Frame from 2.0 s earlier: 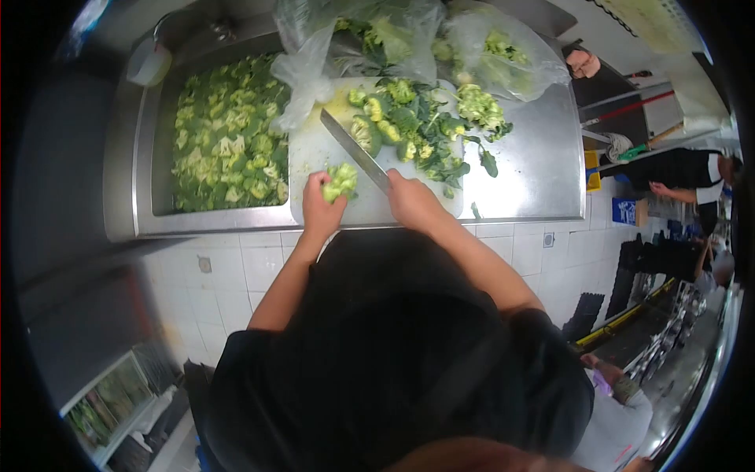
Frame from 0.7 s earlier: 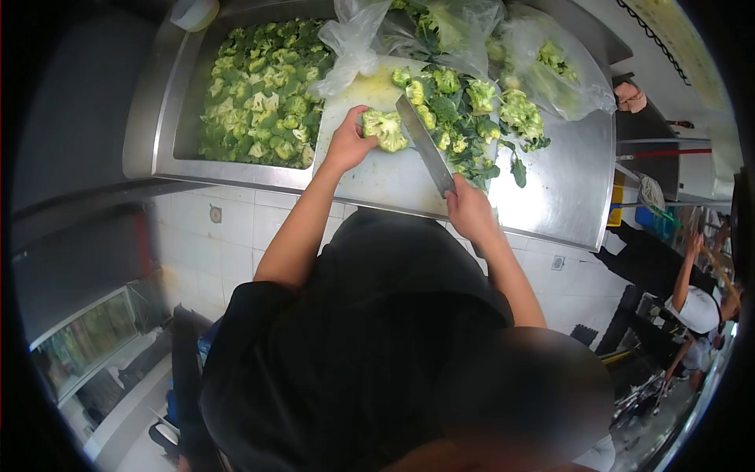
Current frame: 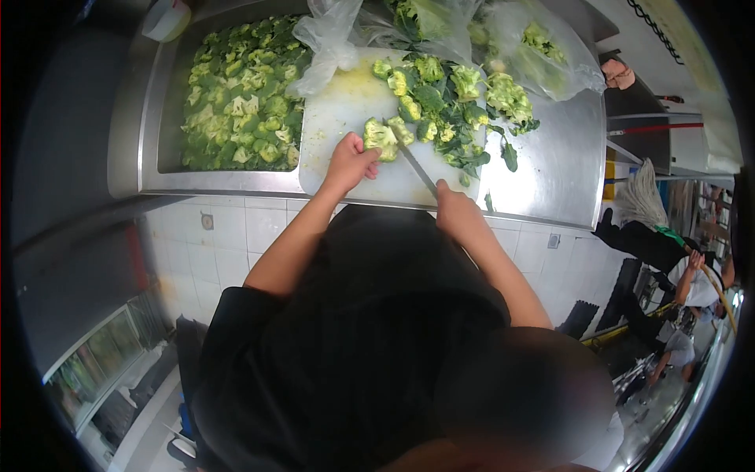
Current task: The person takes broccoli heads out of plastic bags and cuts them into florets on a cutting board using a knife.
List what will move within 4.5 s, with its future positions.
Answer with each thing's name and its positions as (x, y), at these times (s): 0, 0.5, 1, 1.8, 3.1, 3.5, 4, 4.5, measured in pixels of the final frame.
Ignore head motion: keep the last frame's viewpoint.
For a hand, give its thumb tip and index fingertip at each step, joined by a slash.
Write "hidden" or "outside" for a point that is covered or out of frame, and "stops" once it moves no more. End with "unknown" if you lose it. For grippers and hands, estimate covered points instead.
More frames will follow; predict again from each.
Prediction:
large kitchen knife: (419, 169) (399, 147) (389, 151) (430, 110) (473, 119) (408, 145) (409, 135) (512, 139)
broccoli crown piece: (382, 138) (367, 127) (367, 143) (380, 145) hidden hidden hidden hidden
small broccoli floret: hidden hidden hidden hidden (393, 122) (386, 149) (386, 140) hidden
left hand: (379, 148)/(361, 150) (353, 119)/(348, 114) (360, 152)/(349, 141) (383, 155)/(374, 129) (388, 132)/(387, 112) (384, 154)/(373, 157) (377, 150)/(366, 142) (305, 91)/(299, 73)
right hand: (439, 201)/(442, 188) (428, 186)/(428, 175) (416, 187)/(416, 174) (437, 149)/(442, 134) (479, 159)/(485, 147) (431, 186)/(437, 177) (425, 177)/(430, 166) (504, 175)/(504, 165)

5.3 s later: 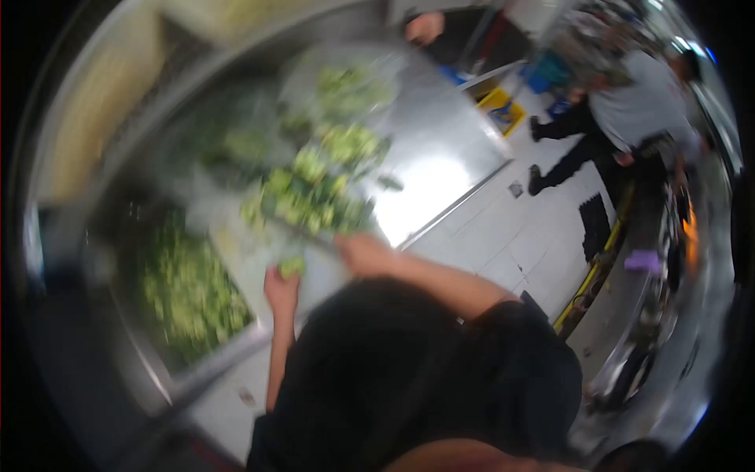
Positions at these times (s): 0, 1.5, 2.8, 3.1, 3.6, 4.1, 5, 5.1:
large kitchen knife: (309, 237) (358, 181) (379, 142) (414, 149) (419, 153) (414, 145) (411, 145) (416, 137)
left hand: (294, 273)/(283, 266) (295, 238)/(283, 224) (333, 188)/(327, 173) (287, 191)/(285, 184) (296, 199)/(290, 185) (328, 155)/(316, 134) (360, 158)/(350, 139) (358, 152)/(350, 130)
right hand: (345, 256)/(341, 247) (378, 215)/(379, 206) (391, 174)/(391, 169) (419, 180)/(416, 177) (426, 186)/(424, 182) (424, 174)/(424, 170) (425, 169)/(425, 159) (431, 168)/(431, 163)

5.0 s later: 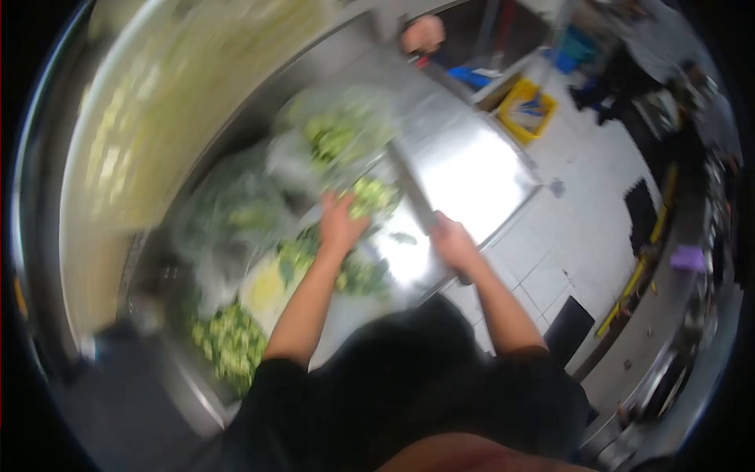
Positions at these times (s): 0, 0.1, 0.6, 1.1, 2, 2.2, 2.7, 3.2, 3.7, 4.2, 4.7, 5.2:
large kitchen knife: (418, 201) (420, 192) (449, 193) (462, 194) (403, 234) (360, 289) (321, 289) (261, 298) (267, 281) (282, 279) (263, 292) (255, 278)
bunch of broccoli stalk scraps: (373, 197) (373, 197) (373, 197) (332, 136) stops
leafy broccoli head: hidden hidden hidden hidden hidden (226, 221) (256, 294) (287, 319) (280, 310) (281, 318) (286, 316) (289, 308)
left hand: (365, 219)/(353, 198) (358, 221)/(346, 198) (353, 160)/(333, 135) (337, 155)/(311, 139) (244, 219)/(227, 208) (250, 214)/(232, 201) (255, 307)/(238, 298) (304, 331)/(282, 319) (289, 312)/(282, 320) (275, 326)/(264, 314) (269, 314)/(273, 327) (278, 309)/(281, 325)
right hand: (434, 228)/(436, 213) (440, 228)/(441, 219) (458, 230)/(459, 219) (466, 229)/(466, 224) (424, 270)/(421, 263) (391, 313)/(391, 307) (351, 318)/(352, 306) (298, 321)/(298, 311) (301, 307)/(301, 298) (307, 303)/(307, 293) (293, 319)/(290, 306) (291, 307)/(286, 293)

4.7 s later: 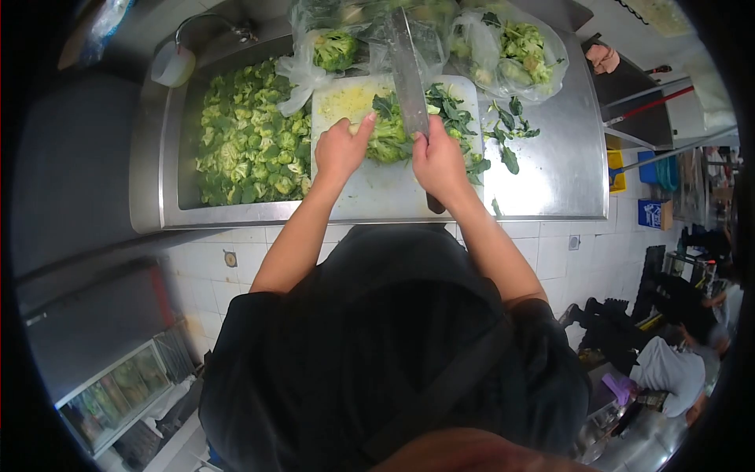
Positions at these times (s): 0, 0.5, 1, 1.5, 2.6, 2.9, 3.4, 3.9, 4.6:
large kitchen knife: (412, 88) (418, 70) (436, 80) (373, 66) (407, 70) (406, 70) (422, 74) (385, 96) (381, 137)
leafy broccoli head: (385, 135) (397, 129) (397, 123) (377, 117) (385, 122) (385, 121) (386, 149) (383, 136) (378, 153)
left hand: (375, 117)/(351, 137) (390, 120)/(364, 140) (372, 108)/(373, 136) (357, 103)/(369, 131) (377, 124)/(361, 114) (371, 116)/(355, 114) (378, 153)/(365, 124) (375, 127)/(356, 131) (365, 161)/(356, 162)
right hand: (417, 136)/(422, 123) (430, 123)/(432, 108) (445, 124)/(449, 110) (400, 117)/(400, 102) (417, 120)/(421, 106) (416, 121)/(420, 105) (429, 115)/(432, 103) (403, 143)/(404, 126) (415, 182)/(413, 167)

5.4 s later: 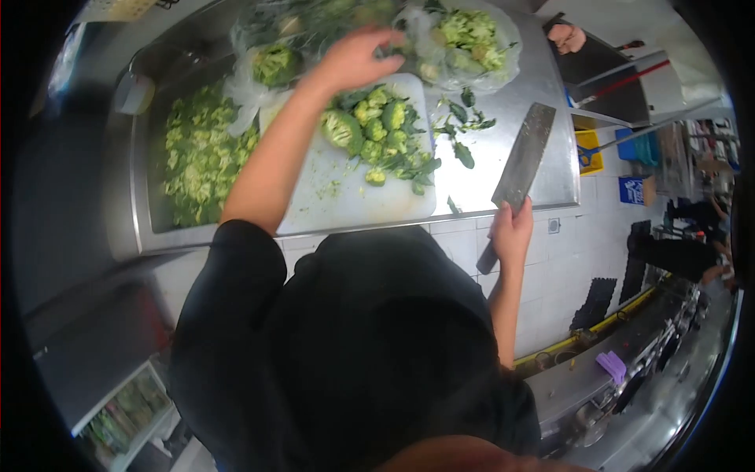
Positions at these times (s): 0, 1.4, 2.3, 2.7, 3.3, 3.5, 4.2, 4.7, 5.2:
large kitchen knife: (521, 168) (340, 164) (328, 165) (333, 162) (311, 168) (299, 152) (340, 108) (465, 123) (488, 140)
broccoli crown piece: (341, 130) (294, 167) (299, 175) (290, 173) (283, 176) (294, 181) hidden hidden hidden
left hand: (397, 67)/(399, 39) (294, 162)/(292, 155) (309, 183)/(298, 187) (297, 179)/(291, 179) (282, 176)/(283, 179) (297, 188)/(299, 193) (332, 170)/(312, 137) (311, 148)/(284, 110) (218, 141)/(200, 139)
right hand: (504, 204)/(506, 196) (379, 189)/(377, 179) (362, 204)/(364, 185) (364, 198)/(367, 184) (349, 196)/(346, 183) (328, 193)/(331, 179) (355, 148)/(360, 135) (459, 164)/(461, 159) (480, 177)/(483, 170)

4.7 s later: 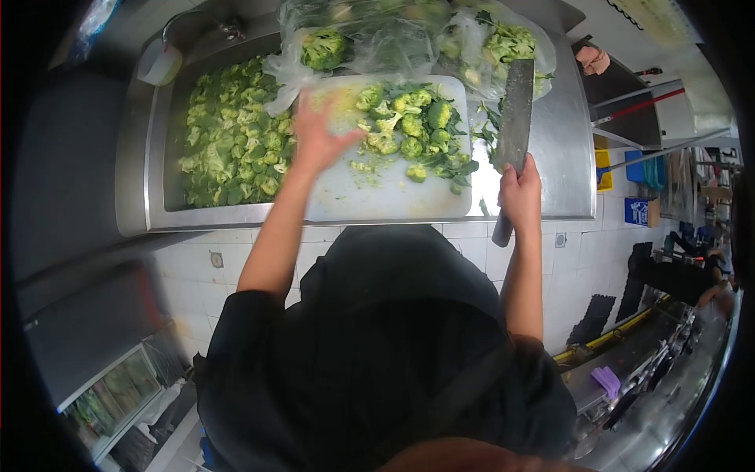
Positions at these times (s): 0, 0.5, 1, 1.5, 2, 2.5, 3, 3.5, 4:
large kitchen knife: (514, 130) (530, 148) (508, 142) (388, 151) (378, 154) (457, 107) (516, 136) (503, 118) (516, 133)
small broccoli floret: hidden hidden (424, 106) (375, 171) (373, 170) hidden hidden hidden hidden
left hand: (361, 135)/(338, 93) (259, 116)/(241, 111) (426, 114)/(419, 98) (366, 169)/(357, 175) (368, 170)/(357, 175) (270, 141)/(250, 145) (401, 129)/(390, 114) (421, 121)/(424, 100) (377, 157)/(381, 140)
right hand: (506, 167)/(507, 162) (521, 181)/(522, 175) (506, 178)/(508, 171) (413, 188)/(415, 174) (402, 188)/(404, 176) (460, 145)/(462, 134) (509, 170)/(510, 166) (503, 156)/(503, 149) (513, 169)/(513, 163)

